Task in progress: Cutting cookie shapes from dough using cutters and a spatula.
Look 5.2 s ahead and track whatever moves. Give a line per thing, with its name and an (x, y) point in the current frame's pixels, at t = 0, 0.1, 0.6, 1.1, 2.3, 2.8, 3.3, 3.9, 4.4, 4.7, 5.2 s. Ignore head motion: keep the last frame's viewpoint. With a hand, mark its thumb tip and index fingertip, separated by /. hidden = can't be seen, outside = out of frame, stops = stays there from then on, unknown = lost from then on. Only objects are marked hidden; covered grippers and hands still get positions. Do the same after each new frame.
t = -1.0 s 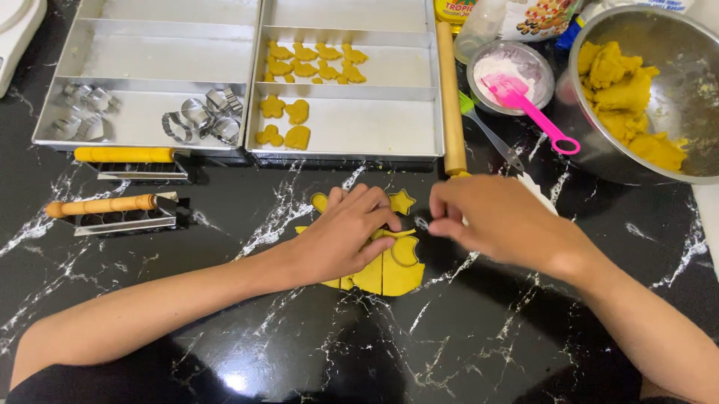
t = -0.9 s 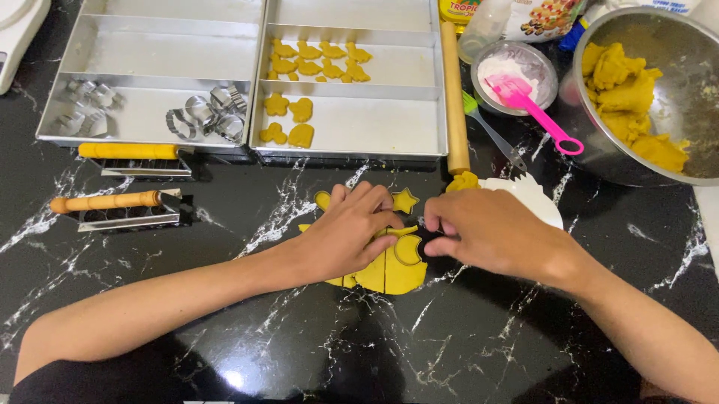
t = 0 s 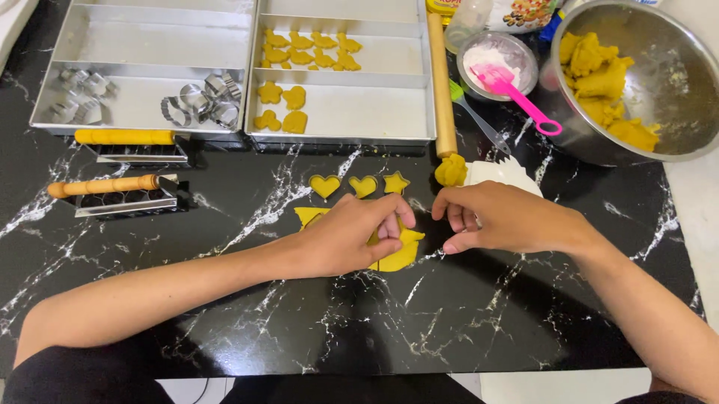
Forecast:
yellow dough scrap: (402, 251) (407, 251) (422, 247) (458, 177) (444, 181) (431, 165) (416, 138) (400, 129) (393, 133) (393, 156) (418, 119)
small yellow dough lump: (451, 171) (451, 171) (451, 171) hidden (448, 169) (434, 160) hidden hidden hidden hidden hidden
left hand: (398, 247)/(406, 223) (407, 250)/(414, 227) (427, 247)/(435, 225) (457, 165)/(461, 151) (440, 187)/(437, 158) (450, 191)/(443, 138) (432, 139)/(439, 130) (431, 111)/(393, 161) (386, 61)/(404, 138) (424, 104)/(392, 160) (386, 88)/(416, 91)
right hand: (441, 256)/(436, 221) (449, 254)/(440, 220) (450, 272)/(462, 260) (470, 195)/(469, 183) (444, 185)/(456, 170) (439, 170)/(441, 161) (462, 125)/(454, 150) (461, 125)/(447, 155) (456, 136)/(433, 158) (452, 137)/(429, 160) (451, 146)/(445, 99)

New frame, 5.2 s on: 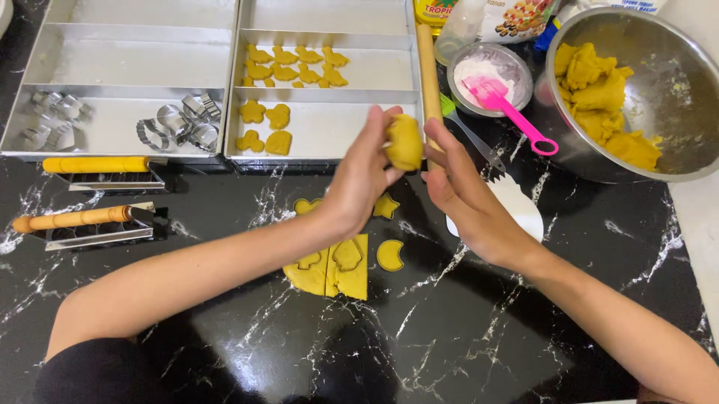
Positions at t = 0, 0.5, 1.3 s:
yellow dough scrap: (404, 143) (452, 167) hidden
left hand: (367, 114)/(402, 112) (411, 143)/(420, 106) (413, 139)/(438, 137)
right hand: (437, 177)/(431, 123) (456, 141)/(437, 146) (454, 158)/(471, 195)

